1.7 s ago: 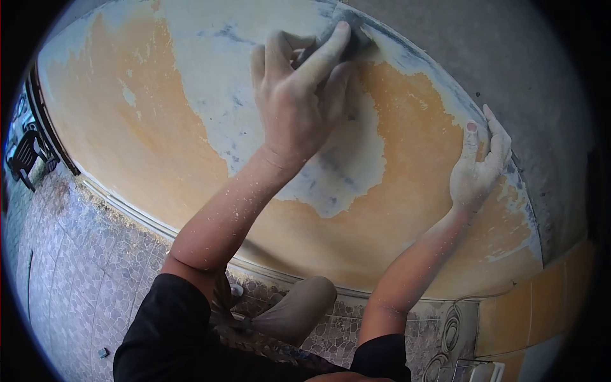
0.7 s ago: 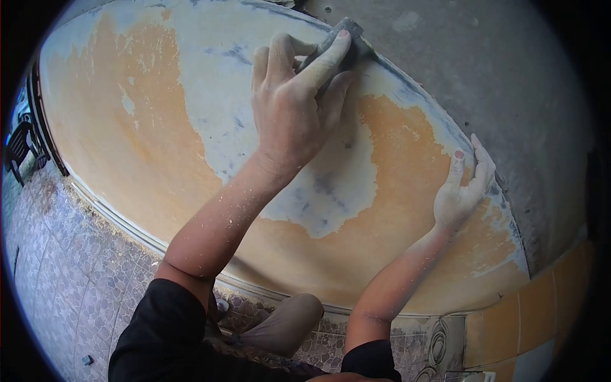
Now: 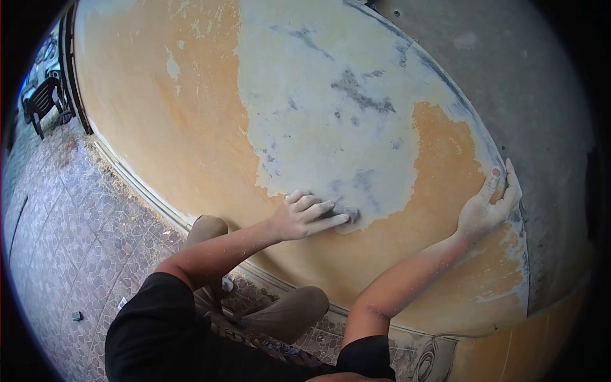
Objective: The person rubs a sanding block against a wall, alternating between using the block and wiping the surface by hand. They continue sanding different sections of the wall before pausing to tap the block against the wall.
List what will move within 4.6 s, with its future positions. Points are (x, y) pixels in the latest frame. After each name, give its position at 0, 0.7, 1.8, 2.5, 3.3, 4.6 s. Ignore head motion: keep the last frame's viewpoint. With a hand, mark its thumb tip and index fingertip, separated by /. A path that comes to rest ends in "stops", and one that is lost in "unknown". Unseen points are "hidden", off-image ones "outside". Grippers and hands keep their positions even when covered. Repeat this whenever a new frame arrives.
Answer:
grey sandpaper-wrapped sanding block: (330, 212) (362, 142) (412, 83) (322, 84) (354, 23) (293, 158)
left hand: (325, 213)/(349, 214) (356, 159)/(377, 139) (405, 103)/(433, 76) (332, 105)/(336, 76) (360, 44)/(360, 5) (290, 162)/(306, 147)

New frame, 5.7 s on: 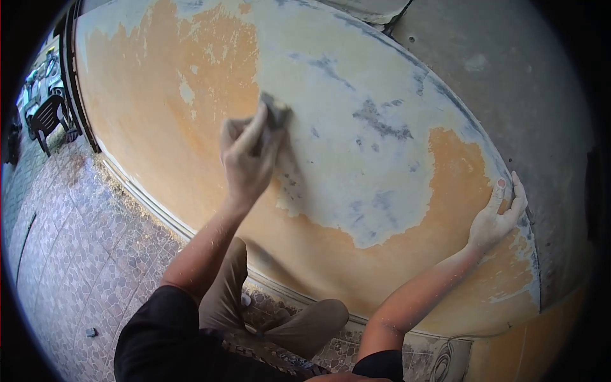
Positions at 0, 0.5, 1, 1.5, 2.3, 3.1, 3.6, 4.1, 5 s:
grey sandpaper-wrapped sanding block: (267, 121) (284, 163) (275, 168) (265, 141) (288, 188) (287, 173) (286, 189) (274, 164) (284, 193)
left hand: (278, 133)/(266, 106) (291, 172)/(286, 151) (282, 177)/(276, 156) (278, 152)/(264, 127) (298, 199)/(289, 177) (298, 181)/(285, 156) (295, 200)/(285, 174) (284, 172)/(272, 146) (293, 156)/(288, 136)

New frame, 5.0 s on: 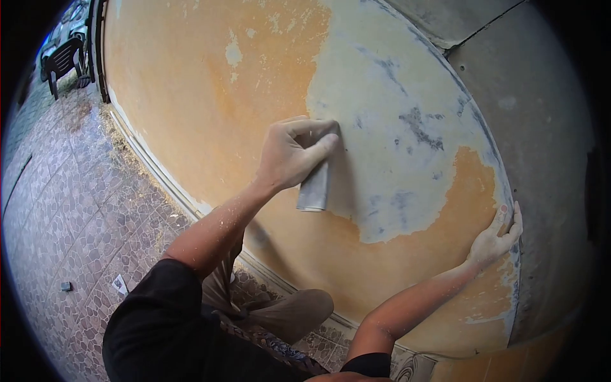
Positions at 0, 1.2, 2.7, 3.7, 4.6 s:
grey sandpaper-wrapped sanding block: (315, 174) (293, 120) (300, 97) (305, 112) (308, 127)
left hand: (332, 140)/(330, 121) (299, 125)/(289, 101) (308, 89)/(297, 79) (313, 109)/(303, 98) (318, 124)/(307, 114)

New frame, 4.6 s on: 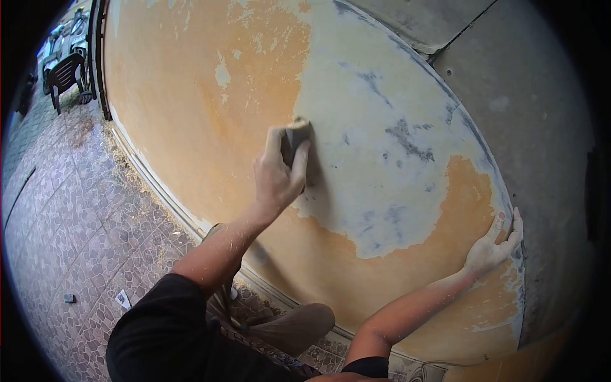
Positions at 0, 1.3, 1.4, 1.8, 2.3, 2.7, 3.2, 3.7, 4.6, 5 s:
grey sandpaper-wrapped sanding block: (296, 146) (301, 153) (312, 199) (288, 280) (273, 268) (307, 274) (313, 218) (295, 212) (292, 200) (305, 164)
left hand: (306, 143)/(294, 133) (310, 151)/(300, 137) (317, 206)/(311, 188) (300, 276)/(297, 264) (279, 262)/(276, 251) (312, 134)/(311, 106) (386, 69)/(404, 36) (391, 65)/(405, 38) (386, 63)/(404, 37) (385, 61)/(407, 33)
right hand: (503, 214)/(515, 209) (502, 210)/(516, 208) (502, 210)/(517, 209) (456, 250)/(474, 249) (274, 273)/(272, 264) (314, 275)/(302, 269) (308, 227)/(327, 205) (287, 217)/(298, 211) (290, 206)/(299, 199) (299, 175)/(314, 160)

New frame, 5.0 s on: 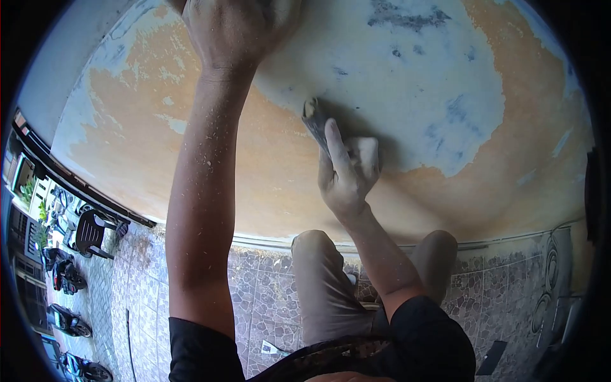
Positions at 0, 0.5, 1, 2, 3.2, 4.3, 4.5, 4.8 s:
grey sandpaper-wrapped sanding block: (322, 132) (325, 145) (321, 146) (329, 115) (345, 189) (346, 172) (332, 130) (344, 176)
right hand: (326, 146)/(326, 122) (325, 158)/(329, 138) (324, 157)/(326, 137) (333, 135)/(328, 112) (339, 187)/(340, 183) (337, 180)/(340, 171) (330, 155)/(329, 135) (334, 184)/(338, 174)

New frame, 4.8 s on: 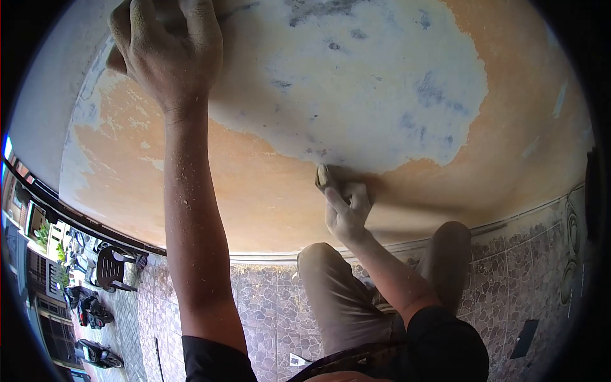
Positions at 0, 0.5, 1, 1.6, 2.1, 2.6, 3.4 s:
grey sandpaper-wrapped sanding block: (330, 185) (321, 179) (319, 173) (308, 134) (350, 128) (338, 121) (359, 194)
right hand: (324, 194)/(320, 186) (317, 192)/(308, 181) (314, 185)/(307, 174) (311, 162)/(298, 143) (335, 154)/(340, 138) (335, 149)/(336, 129) (351, 197)/(358, 187)

